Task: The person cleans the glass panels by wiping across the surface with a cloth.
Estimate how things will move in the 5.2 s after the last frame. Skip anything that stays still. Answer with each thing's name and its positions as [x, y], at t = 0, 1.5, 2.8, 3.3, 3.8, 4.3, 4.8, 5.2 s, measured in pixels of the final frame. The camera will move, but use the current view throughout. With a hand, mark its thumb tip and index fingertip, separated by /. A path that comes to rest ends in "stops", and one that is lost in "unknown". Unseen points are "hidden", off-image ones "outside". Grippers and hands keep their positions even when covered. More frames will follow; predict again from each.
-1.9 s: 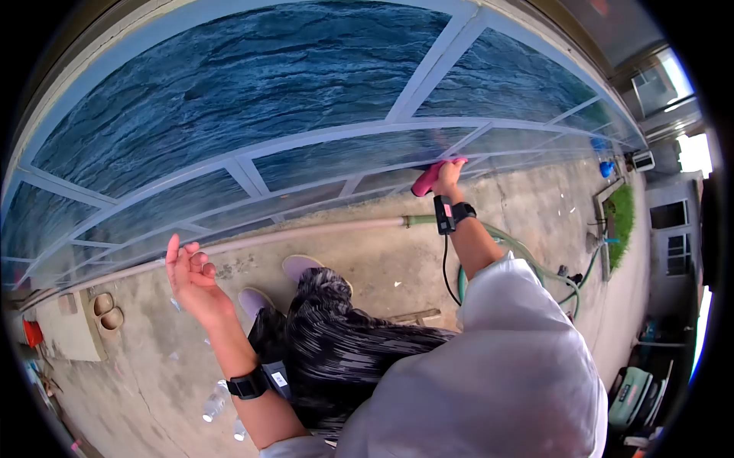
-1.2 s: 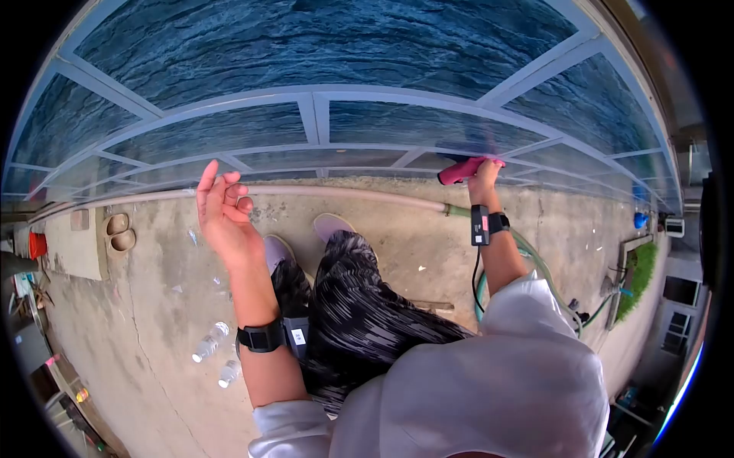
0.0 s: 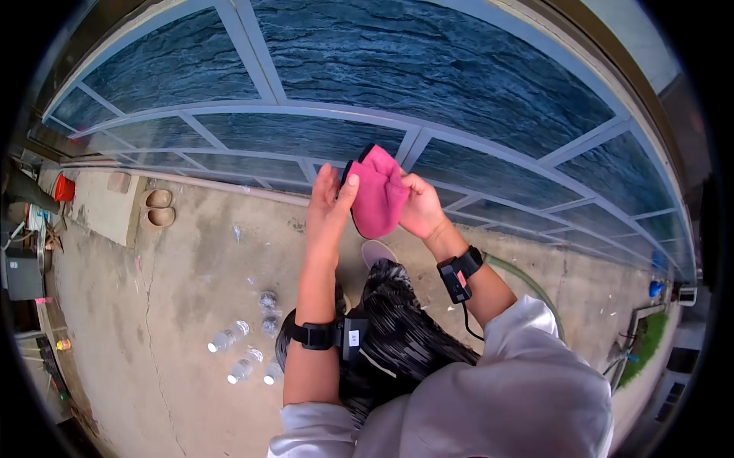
pink cleaning cloth: [377, 192] [445, 232] [398, 148] [356, 130] [369, 189] [342, 187] [357, 187] [351, 188]
left hand: [344, 181]/[330, 167] [431, 227]/[422, 181] [303, 163]/[307, 154] [272, 172]/[270, 160] [251, 178]/[249, 166] [257, 184]/[253, 173] [265, 185]/[263, 174] [277, 172]/[273, 161]
right hand: [400, 180]/[375, 162] [451, 194]/[454, 196] [393, 173]/[363, 159] [356, 156]/[320, 145] [379, 191]/[358, 188] [360, 200]/[346, 195] [383, 209]/[372, 204] [372, 209]/[363, 204]

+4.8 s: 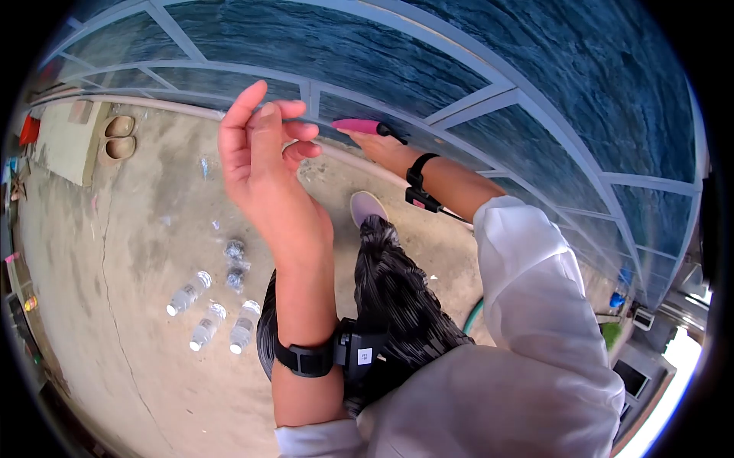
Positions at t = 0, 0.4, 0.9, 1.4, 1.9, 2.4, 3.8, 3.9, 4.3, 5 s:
pink cleaning cloth: [362, 127] [353, 128] [502, 217] [483, 207] [439, 182] [440, 211] [398, 165] [378, 158] [470, 196] [450, 183]
left hand: [266, 108]/[263, 90] [292, 88]/[287, 70] [345, 92]/[334, 72] [484, 200]/[462, 179] [444, 178]/[439, 174] [439, 175]/[432, 161] [394, 156]/[385, 138] [398, 157]/[390, 138] [398, 173]/[389, 151] [405, 166]/[397, 146]
right hand: [389, 159]/[376, 151] [375, 156]/[365, 149] [492, 221]/[488, 210] [517, 197]/[488, 180] [473, 201]/[460, 184] [449, 207]/[434, 199] [396, 158]/[397, 150] [383, 153]/[383, 144] [471, 188]/[473, 178] [457, 179]/[461, 167]

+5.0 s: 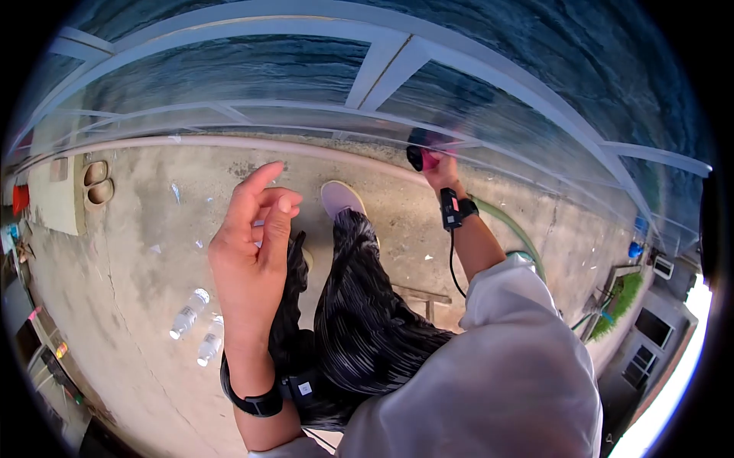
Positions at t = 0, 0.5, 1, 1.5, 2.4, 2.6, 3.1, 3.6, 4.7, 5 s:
pink cleaning cloth: [424, 158] [354, 145] [337, 175] [326, 289] [194, 139] [269, 133] [186, 131] [329, 134] [76, 113] [263, 98]
left hand: [284, 198]/[279, 170] [362, 244]/[354, 216] [245, 207]/[237, 173] [327, 309]/[285, 248] [247, 359]/[217, 327] [232, 363]/[199, 329] [218, 355]/[201, 320] [247, 353]/[215, 318] [250, 273]/[229, 249] [248, 283]/[228, 258]
right hand: [431, 152]/[435, 137] [361, 139]/[364, 125] [353, 155]/[327, 154] [342, 315]/[312, 211] [209, 150]/[198, 152] [286, 145]/[272, 140] [200, 141]/[194, 136] [343, 147]/[337, 138] [105, 127]/[95, 127] [285, 129]/[265, 119]

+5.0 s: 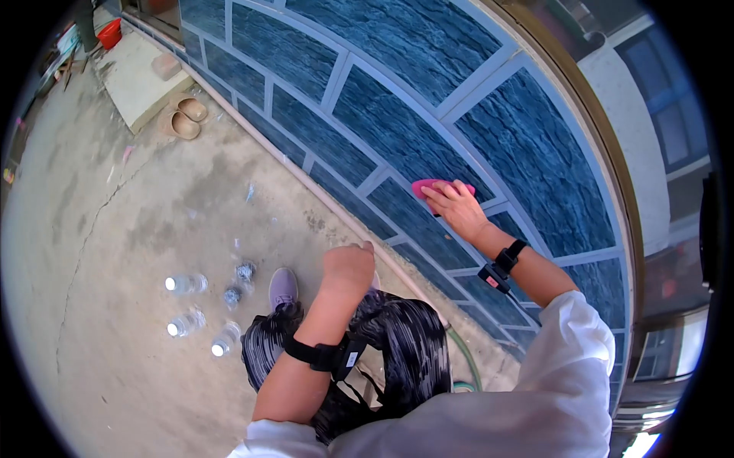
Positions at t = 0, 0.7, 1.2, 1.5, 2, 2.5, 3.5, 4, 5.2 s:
pink cleaning cloth: [440, 189] [436, 201] [499, 254] [435, 262] [366, 178] [416, 175] [427, 191] [362, 140] [572, 265]
left hand: [371, 266]/[363, 246] [370, 263]/[362, 241] [410, 249]/[397, 224] [428, 250]/[434, 244] [379, 175]/[366, 160] [423, 177]/[405, 148] [440, 194]/[417, 163] [373, 146]/[357, 114] [576, 272]/[581, 251]
right hand: [441, 207]/[431, 197] [439, 220]/[431, 209] [510, 255]/[499, 242] [459, 258]/[436, 250] [472, 281]/[476, 257] [509, 314]/[510, 298] [515, 326]/[517, 314] [508, 322]/[510, 309] [526, 341]/[526, 329]

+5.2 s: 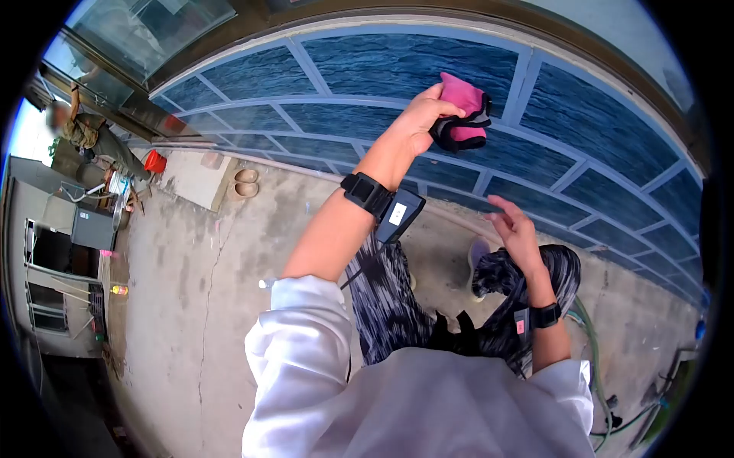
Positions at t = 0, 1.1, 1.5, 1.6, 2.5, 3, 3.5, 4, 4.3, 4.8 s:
pink cleaning cloth: [461, 112] [553, 170] [509, 170] [442, 133] [515, 91] [517, 128] [562, 147] [665, 163] [564, 176] [538, 210]
left hand: [467, 116]/[468, 93] [553, 171]/[548, 145] [504, 168]/[501, 143] [444, 132]/[436, 112] [500, 118]/[521, 85] [505, 148]/[523, 120] [553, 156]/[575, 147] [658, 174]/[672, 179] [556, 187]/[572, 186] [540, 205]/[539, 195]
right hand: [497, 219]/[491, 204] [541, 265]/[553, 258] [545, 265]/[550, 255] [543, 269]/[546, 254] [526, 277]/[528, 262] [525, 278]/[527, 264] [524, 277]/[527, 263] [536, 271]/[532, 263] [536, 272]/[536, 264] [562, 237]/[568, 226]

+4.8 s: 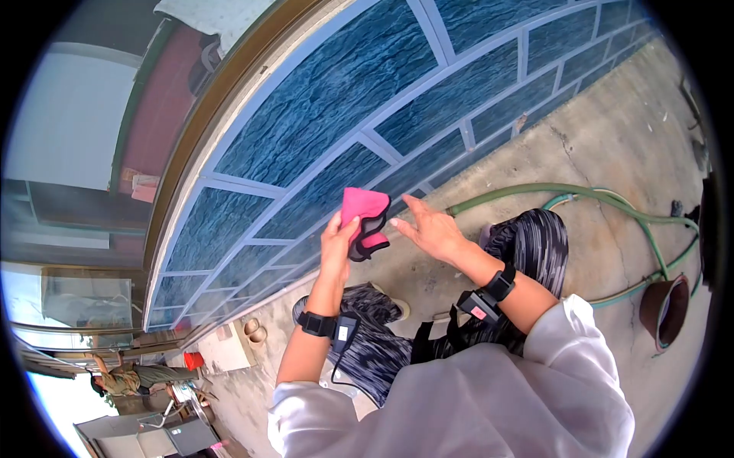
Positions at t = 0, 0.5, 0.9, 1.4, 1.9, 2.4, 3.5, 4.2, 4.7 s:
pink cleaning cloth: [366, 221] [432, 195] [371, 205] [479, 92] [435, 114] [418, 134] [426, 119] stops
left hand: [360, 219]/[358, 207] [275, 167]/[286, 135] [270, 154]/[276, 122] [269, 153]/[275, 123] stops
right hand: [398, 224]/[408, 198] [440, 168]/[434, 174] [362, 186]/[372, 186] [483, 70]/[482, 72] [431, 98]/[440, 99] [411, 121]/[426, 111] [422, 118]/[433, 103] [416, 129]/[430, 102] [422, 127]/[431, 105]

